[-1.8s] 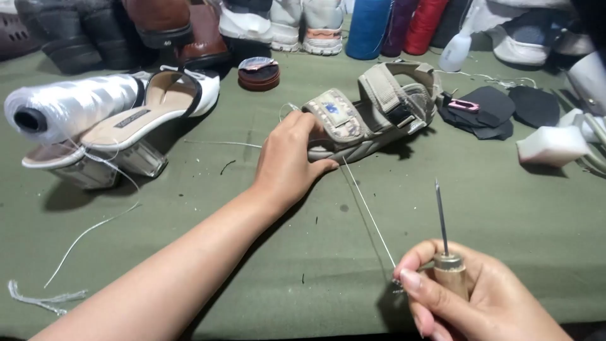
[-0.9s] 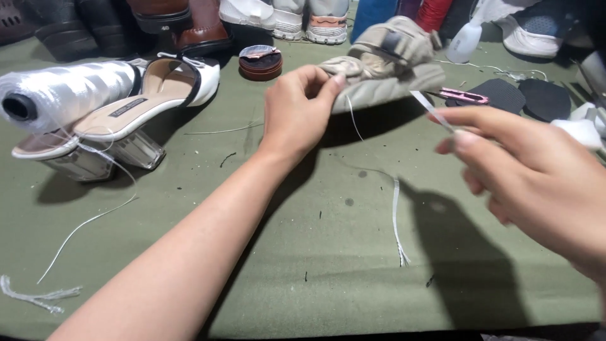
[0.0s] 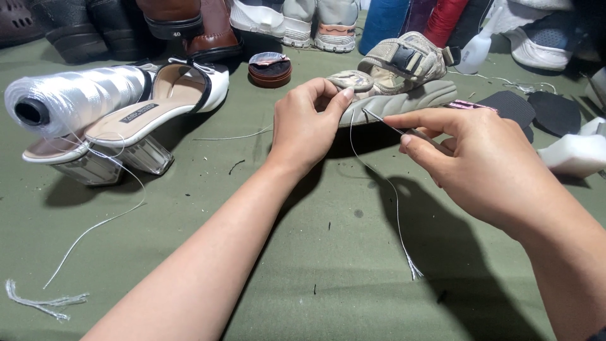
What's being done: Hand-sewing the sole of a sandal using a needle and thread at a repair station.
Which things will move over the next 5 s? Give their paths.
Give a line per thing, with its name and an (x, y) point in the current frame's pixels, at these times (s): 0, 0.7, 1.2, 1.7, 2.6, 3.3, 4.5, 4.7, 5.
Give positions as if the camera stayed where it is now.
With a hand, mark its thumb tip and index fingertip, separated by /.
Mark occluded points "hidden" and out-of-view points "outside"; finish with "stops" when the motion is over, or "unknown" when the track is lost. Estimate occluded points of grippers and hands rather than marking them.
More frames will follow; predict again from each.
wooden-handled awl: (404, 133) (410, 129) (407, 130) (407, 124) (396, 133) (394, 141) (387, 149) (386, 152) (382, 148)
left hand: (350, 91)/(343, 107) (351, 93)/(343, 108) (360, 129)/(344, 105) (361, 129)/(344, 107) (358, 135)/(342, 113) (359, 135)/(341, 115) (360, 129)/(343, 107) (360, 130)/(341, 111) (359, 134)/(342, 113)
right hand: (405, 141)/(384, 133) (405, 140)/(390, 123) (404, 137)/(395, 120) (400, 130)/(418, 112) (398, 141)/(399, 144) (391, 146)/(388, 147) (386, 154)/(381, 147) (383, 160)/(381, 149) (380, 165)/(388, 155)

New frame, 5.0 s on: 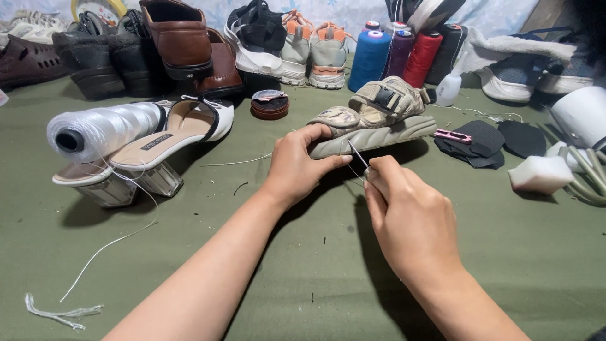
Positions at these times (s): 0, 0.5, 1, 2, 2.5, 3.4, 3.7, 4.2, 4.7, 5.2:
beige strap sandal: (373, 119) (373, 119) (373, 121) (374, 119) (373, 118) (374, 119) (373, 118) (375, 119) (373, 130) (375, 134)
wooden-handled awl: (369, 171) (373, 171) (372, 165) (372, 164) (377, 156) (372, 155) (373, 159) (375, 162) (380, 179) (383, 183)
left hand: (350, 160)/(334, 143) (350, 161)/(334, 143) (350, 161)/(333, 145) (346, 159)/(335, 139) (344, 157)/(333, 138) (341, 160)/(335, 139) (343, 159)/(337, 138) (346, 161)/(339, 140) (325, 147)/(329, 144) (333, 154)/(331, 156)
right hand: (368, 186)/(375, 178) (370, 177)/(371, 178) (380, 167)/(375, 171) (376, 178)/(388, 175) (376, 167)/(383, 157) (372, 160)/(380, 166) (371, 171)/(376, 159) (373, 175)/(379, 163) (381, 181)/(377, 183) (388, 185)/(378, 183)

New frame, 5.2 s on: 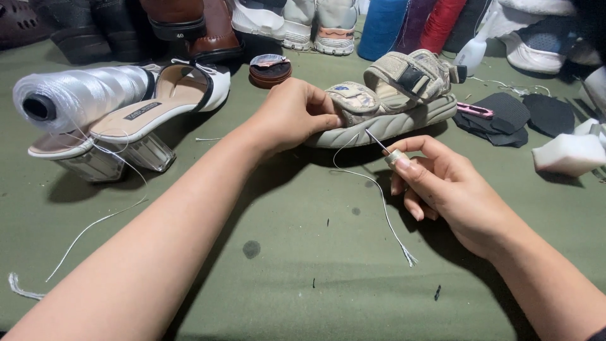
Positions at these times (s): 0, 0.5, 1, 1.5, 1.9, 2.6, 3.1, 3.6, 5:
wooden-handled awl: (393, 157) (398, 160) (399, 163) (404, 161) (403, 155) (395, 159) (379, 160) (382, 162) (410, 152)
left hand: (339, 125)/(336, 127) (343, 127)/(350, 128) (344, 131)/(343, 136) (345, 138)/(335, 146) (348, 139)/(329, 143) (335, 136)/(334, 141) (327, 128)/(330, 131) (324, 123)/(326, 127) (350, 131)/(340, 136)
right hand: (398, 159)/(388, 157) (402, 162)/(387, 159) (404, 166)/(387, 162) (407, 169)/(392, 162) (406, 163)/(396, 155) (393, 170)/(394, 161) (376, 160)/(376, 168) (381, 170)/(376, 160) (418, 148)/(394, 152)

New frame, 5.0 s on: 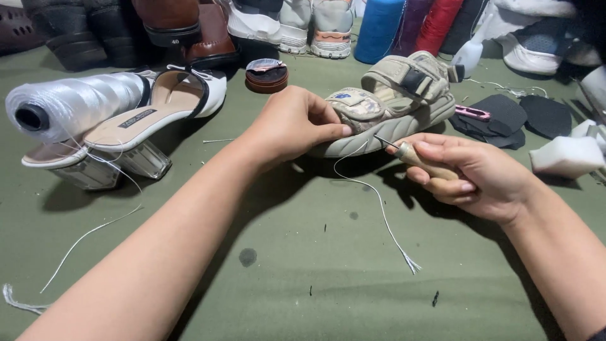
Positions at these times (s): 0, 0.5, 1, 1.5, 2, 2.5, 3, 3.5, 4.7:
beige strap sandal: (386, 106) (383, 102) (384, 93) (388, 101) (392, 114) (390, 115) (387, 105) (379, 99) (400, 102)
wooden-handled awl: (409, 153) (412, 141) (422, 124) (424, 133) (418, 155) (400, 167) (385, 153) (369, 143) (381, 158)
left hand: (349, 133)/(339, 138) (344, 130)/(339, 135) (349, 113)/(346, 121) (351, 115)/(349, 124) (350, 137)/(353, 145) (345, 136)/(339, 141) (341, 126)/(342, 132) (348, 148)/(333, 123) (360, 140)/(338, 131)
right hand: (417, 149)/(393, 153) (423, 136)/(400, 143) (435, 113)/(407, 132) (436, 124)/(408, 141) (426, 150)/(406, 160) (401, 159)/(372, 173) (383, 154)/(375, 160) (372, 140)/(358, 149) (370, 156)/(381, 160)

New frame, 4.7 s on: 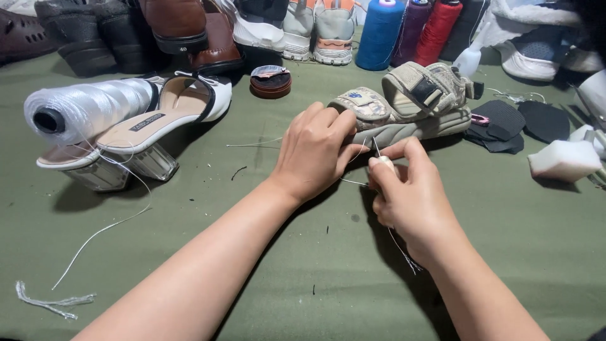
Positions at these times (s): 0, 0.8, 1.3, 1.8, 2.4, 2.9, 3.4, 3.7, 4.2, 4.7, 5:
beige strap sandal: (401, 108) (396, 104) (397, 107) (394, 108) (394, 105) (395, 102) (396, 105) (396, 105) (396, 104) (390, 92) (390, 94)
wooden-handled awl: (383, 162) (379, 162) (384, 173) (382, 166) (381, 163) (386, 160) (378, 159) (379, 157) (379, 156) (400, 170) (416, 161)
left hand: (363, 145)/(341, 136) (356, 145)/(343, 133) (352, 149)/(341, 134) (351, 140)/(349, 129) (355, 152)/(349, 129) (357, 143)/(344, 127) (349, 148)/(344, 131) (347, 147)/(344, 129) (349, 146)/(339, 130) (359, 135)/(346, 116) (358, 139)/(350, 119)
right hand: (372, 160)/(383, 164) (372, 174)/(379, 162) (376, 177)/(382, 161) (380, 166)/(377, 144) (376, 163)/(382, 133) (378, 161)/(373, 149) (381, 162)/(370, 151) (380, 175)/(377, 156) (380, 177)/(378, 163) (392, 177)/(389, 164) (415, 167)/(403, 153)

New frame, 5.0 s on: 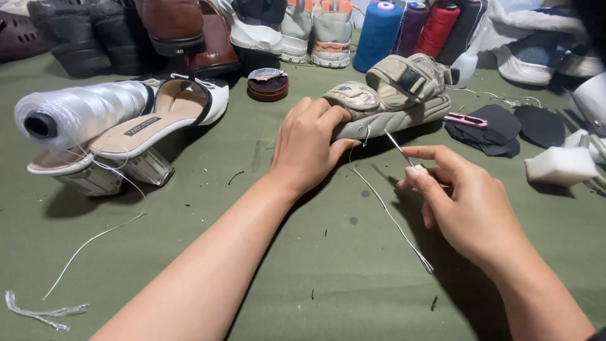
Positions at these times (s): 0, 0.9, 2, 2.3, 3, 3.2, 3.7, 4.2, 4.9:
beige strap sandal: (387, 99) (388, 105) (386, 107) (386, 113) (379, 122) (378, 122) (368, 121) stops
wooden-handled awl: (413, 167) (411, 150) (387, 145) (385, 148) (383, 161) (383, 159) (379, 160) (372, 163) (371, 162)
left hand: (356, 143)/(347, 123) (356, 149)/(348, 124) (357, 150)/(347, 127) (352, 165)/(346, 138) (329, 128)/(321, 132) (327, 125)/(319, 130) (283, 124)/(280, 136) (302, 87)/(299, 97) (295, 103)/(294, 118)
right hand: (412, 173)/(400, 158) (414, 156)/(408, 157) (391, 149)/(392, 158) (389, 153)/(392, 162) (389, 166)/(394, 174) (390, 166)/(393, 173) (388, 165)/(393, 174) (378, 167)/(391, 177) (380, 167)/(395, 177)

